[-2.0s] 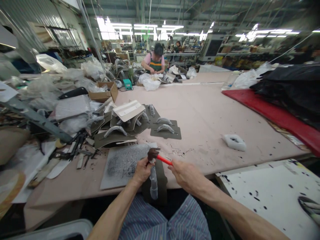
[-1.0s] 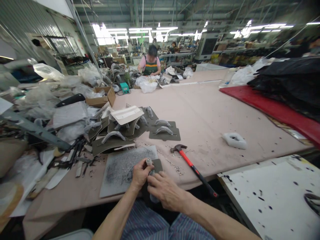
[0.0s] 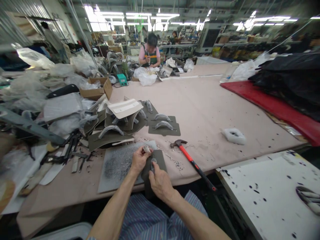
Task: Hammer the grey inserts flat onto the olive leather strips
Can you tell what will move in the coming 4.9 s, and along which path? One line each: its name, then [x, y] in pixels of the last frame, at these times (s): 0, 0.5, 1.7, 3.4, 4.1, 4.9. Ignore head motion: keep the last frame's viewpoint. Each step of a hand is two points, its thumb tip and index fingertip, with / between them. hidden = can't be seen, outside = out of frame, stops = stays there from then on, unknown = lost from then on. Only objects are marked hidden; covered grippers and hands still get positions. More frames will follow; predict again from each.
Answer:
red and black claw hammer: [189, 158] [188, 156] [174, 153] [188, 155] stops
small metal punch: [146, 149] [149, 150] [153, 154] [139, 150] [133, 147] [142, 147]
olive leather panel with grey handle: [164, 128] [164, 128] [164, 128] [164, 128] [162, 152] [152, 172]
left hand: [152, 151]/[150, 148] [154, 152]/[152, 149] [154, 156]/[156, 155] [146, 149]/[145, 149] [138, 147]/[136, 146] [147, 148]/[145, 145]
right hand: [151, 171]/[152, 162] [185, 158]/[186, 154] [175, 154]/[178, 158] [146, 133]/[149, 129] [156, 138]/[156, 132] [151, 163]/[150, 166]

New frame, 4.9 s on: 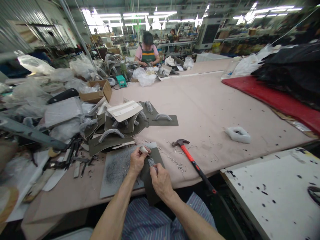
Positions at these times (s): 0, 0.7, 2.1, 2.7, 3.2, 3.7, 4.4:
red and black claw hammer: [191, 159] [187, 154] [183, 152] [187, 156] [187, 156] [187, 154] [180, 146]
small metal punch: [143, 150] [148, 151] [148, 154] [127, 141] [146, 147] [148, 146] [152, 149]
left hand: [148, 151]/[146, 148] [150, 154]/[151, 153] [150, 156]/[151, 153] [133, 140]/[130, 140] [152, 149]/[150, 148] [152, 148]/[151, 147] [154, 151]/[156, 149]
right hand: [153, 167]/[152, 170] [181, 159]/[184, 155] [184, 154]/[185, 156] [155, 167]/[156, 166] [152, 162]/[155, 161] [186, 156]/[188, 155] [178, 152]/[179, 159]

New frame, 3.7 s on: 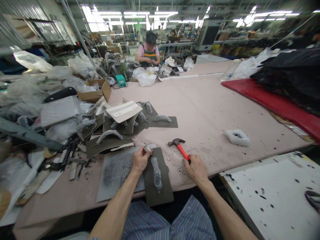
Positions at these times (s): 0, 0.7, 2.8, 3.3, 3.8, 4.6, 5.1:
red and black claw hammer: [187, 157] [180, 150] [186, 158] stops
small metal punch: [147, 149] [152, 151] [141, 152] hidden hidden [147, 148] [149, 149]
olive leather panel with grey handle: [163, 121] [163, 121] hidden hidden [155, 173] stops
right hand: [185, 159]/[188, 157] [178, 156]/[179, 163] unknown

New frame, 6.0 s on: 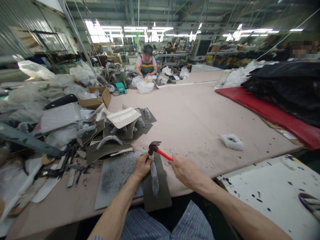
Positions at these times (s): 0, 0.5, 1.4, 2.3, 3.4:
red and black claw hammer: [169, 158] [174, 156] [185, 164] [185, 162] [169, 162]
small metal punch: [151, 157] [150, 155] [131, 144] [146, 153] [149, 159]
left hand: [151, 158]/[153, 157] [151, 159]/[153, 156] [138, 146]/[135, 144] [149, 155]/[148, 152] [151, 158]/[152, 158]
right hand: [171, 160]/[175, 164] [174, 161]/[177, 165] [153, 166]/[155, 163] [186, 166]/[187, 166] [170, 163]/[172, 167]

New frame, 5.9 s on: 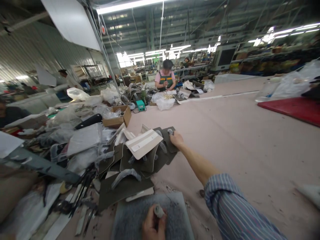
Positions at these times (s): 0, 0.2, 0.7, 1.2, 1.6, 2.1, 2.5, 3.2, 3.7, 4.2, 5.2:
red and black claw hammer: [202, 193] [202, 193] [202, 193] [202, 193] [202, 193] [238, 236] [237, 228] [224, 228] outside stops
small metal punch: [158, 211] [158, 210] [153, 219] [169, 202] [171, 201] [177, 205] [177, 209] [177, 208] [176, 209] [174, 198] [169, 208]
olive leather panel with grey handle: [170, 137] [181, 145] outside outside outside outside outside outside outside outside outside
left hand: [163, 213]/[161, 208] [164, 214]/[162, 210] [160, 221]/[157, 217] [176, 207]/[173, 201] [176, 206]/[174, 201] [179, 210]/[182, 208] [180, 215]/[183, 212] [180, 215]/[182, 211] [180, 215]/[182, 208] [177, 200]/[172, 198] [176, 213]/[174, 206]
right hand: [170, 135]/[172, 133] [180, 139]/[182, 135] outside/[184, 228] outside outside/[184, 239] outside outside outside outside outside [183, 234]/[182, 231]

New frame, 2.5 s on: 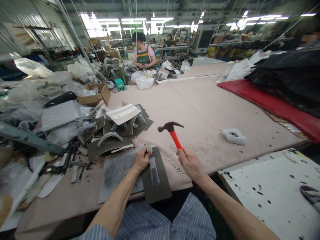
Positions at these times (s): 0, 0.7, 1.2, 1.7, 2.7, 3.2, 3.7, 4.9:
red and black claw hammer: [179, 147] [175, 151] [183, 160] [183, 160] [183, 160] [181, 157] [181, 161] [178, 153]
small metal punch: [150, 151] [150, 150] [149, 151] [146, 141] [144, 150] [145, 150] [147, 151] [149, 154]
olive leather panel with grey handle: [155, 174] [155, 174] [156, 175] [148, 170] [153, 175] [157, 177] stops
left hand: [151, 153]/[153, 152] [151, 153]/[153, 152] [151, 153]/[153, 150] [147, 141]/[145, 141] [149, 151]/[148, 150] [149, 152]/[149, 151] [150, 153]/[150, 152] [151, 156]/[152, 155]
right hand: [177, 152]/[178, 158] [175, 155]/[177, 159] [161, 170]/[150, 164] [152, 170]/[152, 164] [152, 160]/[153, 161] [177, 161]/[179, 159] [178, 162]/[178, 162] [177, 157]/[177, 154]

